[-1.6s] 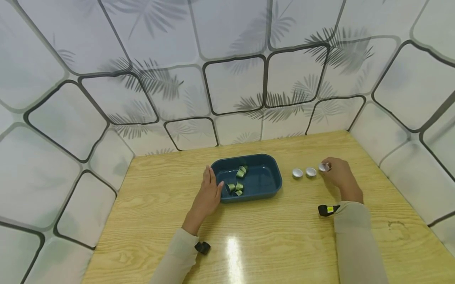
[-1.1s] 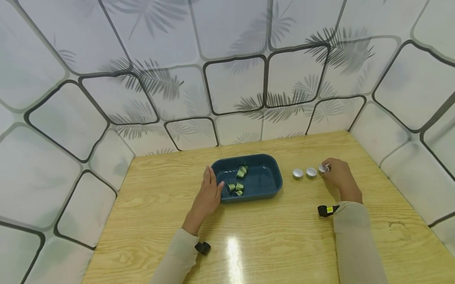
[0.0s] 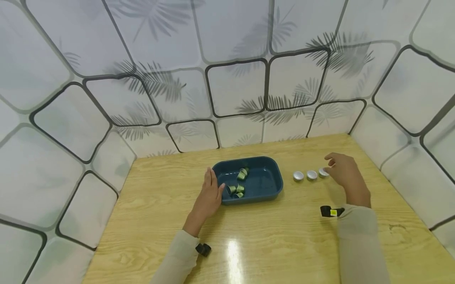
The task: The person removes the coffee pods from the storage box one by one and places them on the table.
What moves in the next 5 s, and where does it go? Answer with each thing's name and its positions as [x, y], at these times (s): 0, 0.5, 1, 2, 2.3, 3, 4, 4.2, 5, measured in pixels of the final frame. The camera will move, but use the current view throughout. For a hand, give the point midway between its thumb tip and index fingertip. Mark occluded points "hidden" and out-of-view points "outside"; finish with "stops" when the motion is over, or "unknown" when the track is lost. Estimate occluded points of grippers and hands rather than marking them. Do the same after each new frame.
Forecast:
right hand: [323, 163] [302, 162] [290, 162] [263, 172] [259, 175] [248, 184] [235, 189] [235, 190] [237, 187]

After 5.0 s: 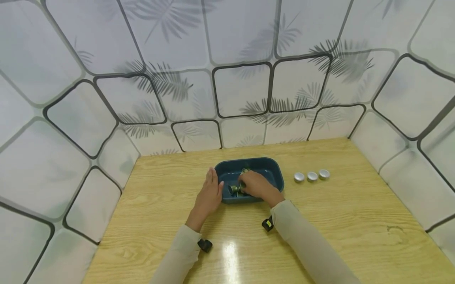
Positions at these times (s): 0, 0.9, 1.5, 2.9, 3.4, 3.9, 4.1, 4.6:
green coffee pod with silver lid: [242, 187] [247, 186] [256, 186] [263, 186] [267, 185] [277, 184] [282, 183] [298, 179]
right hand: [239, 187] [246, 186] [254, 187] [262, 187] [266, 186] [276, 184] [281, 183] [297, 180]

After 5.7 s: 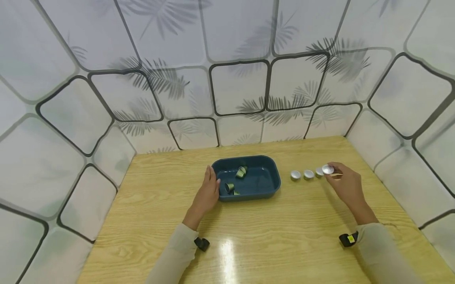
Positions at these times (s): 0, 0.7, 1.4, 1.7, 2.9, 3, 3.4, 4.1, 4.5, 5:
right hand: [325, 170] [333, 170] [330, 173] [328, 173] [330, 167] [327, 166] [314, 166] [287, 170] [271, 174] [259, 172]

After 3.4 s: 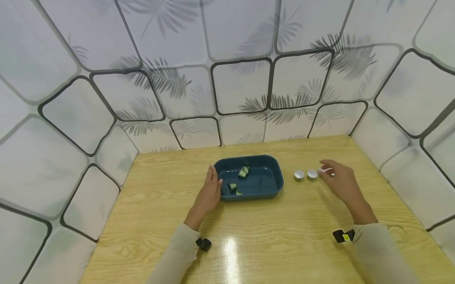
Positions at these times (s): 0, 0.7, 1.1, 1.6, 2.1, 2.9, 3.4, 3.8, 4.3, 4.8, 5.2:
right hand: [318, 166] [290, 170] [274, 174] [261, 172] [254, 173] [248, 171] [246, 174] [247, 176] stops

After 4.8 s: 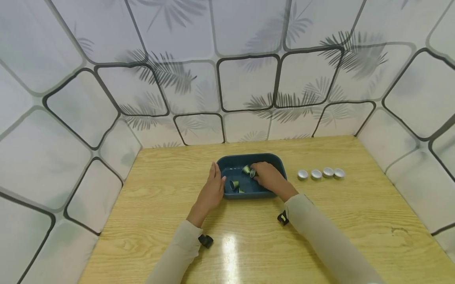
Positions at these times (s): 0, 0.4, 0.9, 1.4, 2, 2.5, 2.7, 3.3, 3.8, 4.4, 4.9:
green coffee pod with silver lid: [253, 174] [254, 175] [257, 176] [260, 176] [266, 179] [273, 181] [279, 182] [290, 183] [298, 186] [307, 186] [307, 187]
right hand: [252, 173] [252, 175] [255, 176] [259, 177] [265, 179] [272, 181] [277, 182] [289, 184] [296, 185] [305, 186] [306, 186]

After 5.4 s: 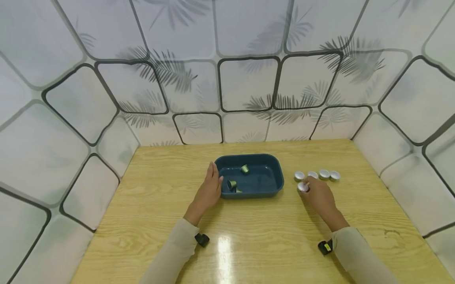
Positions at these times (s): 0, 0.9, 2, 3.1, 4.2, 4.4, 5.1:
right hand: [301, 187] [304, 188] [285, 178] [249, 186] [237, 189] stops

